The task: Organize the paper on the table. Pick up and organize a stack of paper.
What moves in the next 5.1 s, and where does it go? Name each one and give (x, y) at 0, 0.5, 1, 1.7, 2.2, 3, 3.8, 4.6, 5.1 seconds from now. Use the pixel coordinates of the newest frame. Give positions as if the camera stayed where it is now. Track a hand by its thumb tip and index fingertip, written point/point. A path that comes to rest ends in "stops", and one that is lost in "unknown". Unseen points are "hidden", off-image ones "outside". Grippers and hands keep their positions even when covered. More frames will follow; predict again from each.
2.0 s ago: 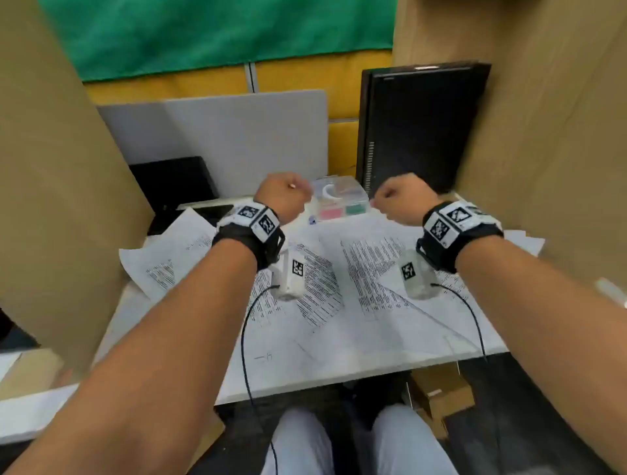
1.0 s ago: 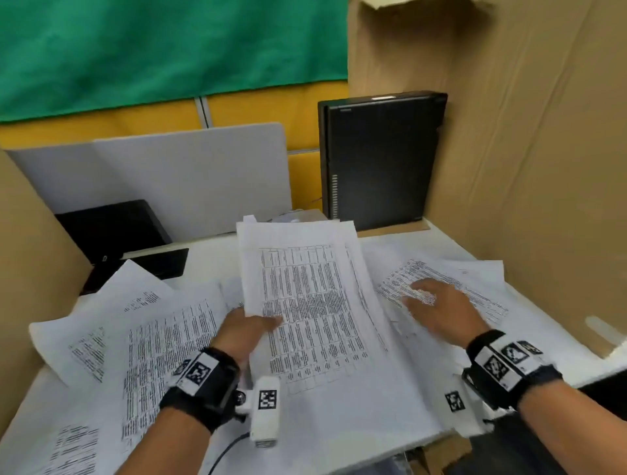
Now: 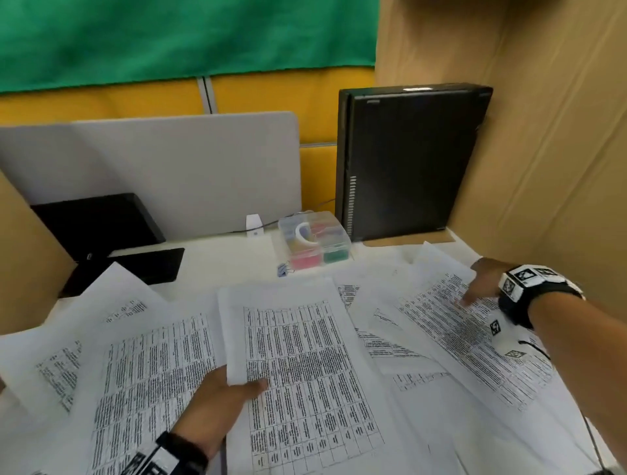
stack of printed paper sheets: (299, 374) (288, 382) (320, 414) (284, 345) (286, 355) (275, 347) (276, 350) (273, 355) (255, 365)
left hand: (271, 382)/(263, 376) (244, 348)/(243, 355) (283, 389)/(269, 367) (229, 318)/(228, 253) (203, 269)/(219, 252) (245, 364)/(231, 370) (245, 365)/(231, 370) (241, 366)/(235, 367) (230, 332)/(228, 342)
right hand: (453, 309)/(470, 275) (472, 275)/(465, 261) (355, 338)/(369, 327) (379, 296)/(366, 242) (342, 327)/(344, 287) (382, 289)/(398, 282) (406, 307)/(435, 296) (506, 313)/(518, 309) (404, 277)/(402, 264)

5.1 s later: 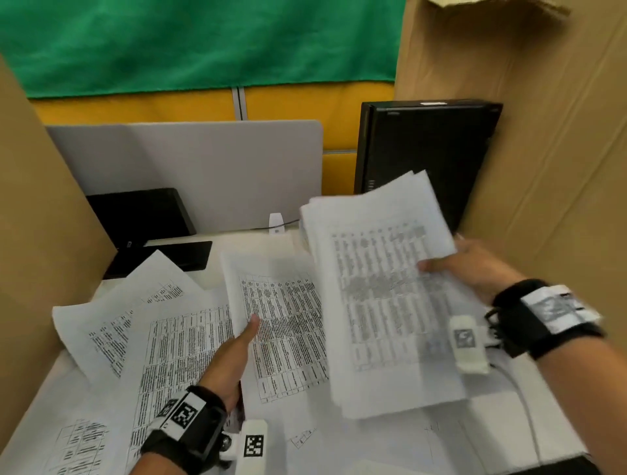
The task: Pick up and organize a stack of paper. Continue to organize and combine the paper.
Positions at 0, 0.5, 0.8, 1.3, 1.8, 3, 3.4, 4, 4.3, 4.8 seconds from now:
stack of printed paper sheets: (286, 335) (301, 293) (310, 208) (313, 262) (269, 278) (152, 316) (84, 346) (126, 332) (135, 316) (238, 268)
left hand: (264, 307)/(256, 321) (273, 309)/(264, 305) (284, 263)/(269, 239) (269, 239)/(269, 214) (221, 297)/(234, 299) (149, 351)/(158, 345) (88, 351)/(137, 325) (117, 378)/(131, 379) (117, 360)/(132, 359) (196, 291)/(209, 293)
right hand: (418, 266)/(416, 256) (344, 280)/(343, 270) (361, 250)/(352, 219) (366, 241)/(352, 208) (327, 237)/(309, 258) (315, 349)/(331, 330) (250, 289)/(256, 282) (196, 304)/(205, 300) (221, 289)/(220, 288) (311, 269)/(307, 256)

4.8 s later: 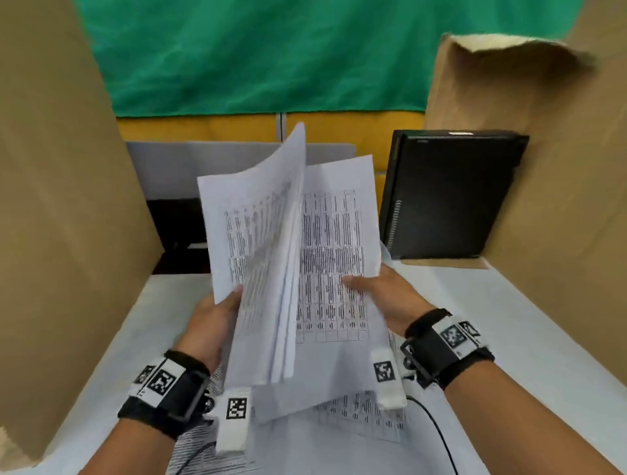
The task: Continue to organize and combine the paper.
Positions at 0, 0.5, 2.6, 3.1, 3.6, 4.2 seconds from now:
stack of printed paper sheets: (279, 269) (344, 234) hidden hidden (217, 287) (233, 310)
left hand: (243, 286)/(253, 290) (292, 263)/(295, 248) unknown
right hand: (343, 276)/(339, 265) (402, 247)/(392, 231) (332, 353)/(378, 306) (259, 323)/(282, 297) (299, 302)/(314, 293) (388, 340)/(412, 334)

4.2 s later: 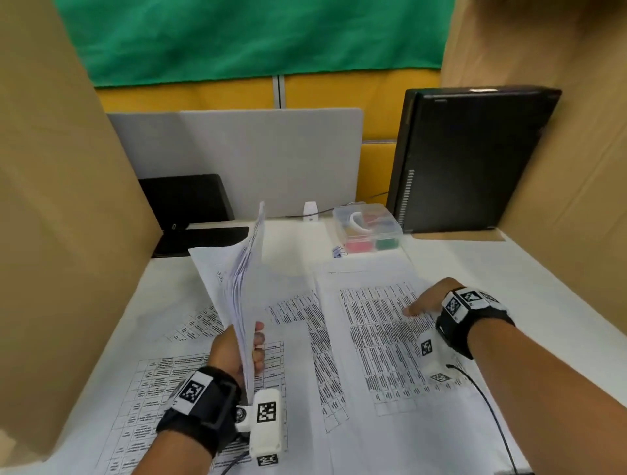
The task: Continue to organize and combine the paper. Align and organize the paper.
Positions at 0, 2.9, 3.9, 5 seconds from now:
stack of printed paper sheets: (238, 294) (246, 291) (312, 354) (331, 235)
left hand: (247, 325)/(260, 329) (244, 311)/(255, 307) (266, 349)/(233, 308) (255, 244)/(260, 224)
right hand: (403, 319)/(428, 312) (416, 241)/(403, 246) (331, 310)/(326, 312) (404, 216)/(390, 194)

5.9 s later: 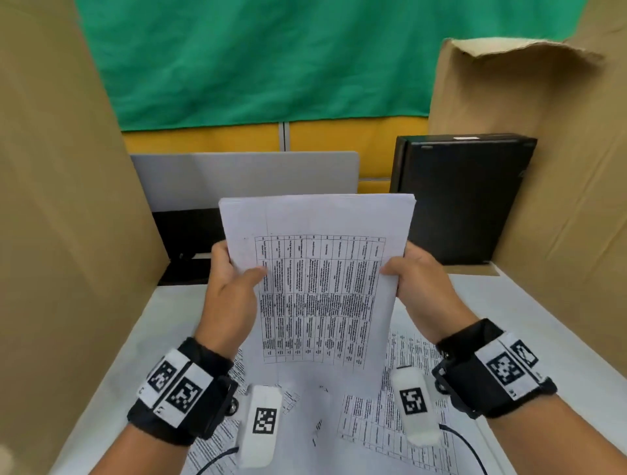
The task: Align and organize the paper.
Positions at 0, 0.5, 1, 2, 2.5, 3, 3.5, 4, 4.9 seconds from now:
stack of printed paper sheets: (316, 294) (242, 274) (247, 305) (147, 309) (189, 322) (285, 335) (312, 322) (347, 315) (351, 273)
left hand: (260, 267)/(254, 238) (220, 315)/(226, 303) (228, 354)/(226, 358) (151, 364)/(170, 364) (185, 365)/(194, 359) (246, 368)/(247, 358) (273, 339)/(274, 332) (295, 321)/(287, 291) (306, 247)/(292, 227)
right hand: (385, 269)/(364, 241) (387, 284)/(399, 293) (402, 369)/(431, 362) (331, 299)/(336, 286) (293, 361)/(304, 356) (366, 341)/(373, 340) (387, 296)/(375, 283) (413, 255)/(386, 251) (417, 263)/(405, 241)

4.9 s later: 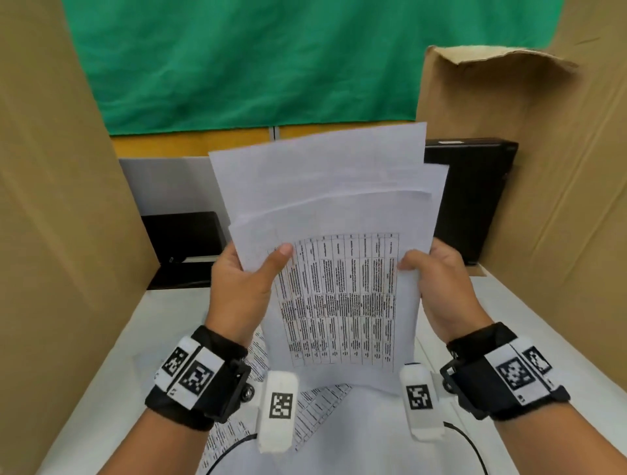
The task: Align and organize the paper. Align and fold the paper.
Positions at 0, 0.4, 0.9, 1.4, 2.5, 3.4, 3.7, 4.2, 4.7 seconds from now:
stack of printed paper sheets: (335, 274) (346, 293) (342, 294) (165, 327) (269, 322) (340, 277) (339, 286) (335, 291) (334, 293)
left hand: (290, 249)/(277, 229) (311, 296)/(306, 280) (303, 305)/(303, 305) (155, 358)/(165, 359) (226, 326)/(227, 312) (309, 274)/(300, 258) (298, 246)/(291, 233) (264, 237)/(268, 218) (261, 220)/(285, 190)
right hand: (400, 264)/(387, 243) (391, 297)/(377, 280) (377, 313)/(362, 297) (318, 337)/(339, 338) (332, 294)/(317, 300) (392, 284)/(378, 256) (406, 266)/(397, 250) (398, 264)/(390, 248) (403, 221)/(387, 185)

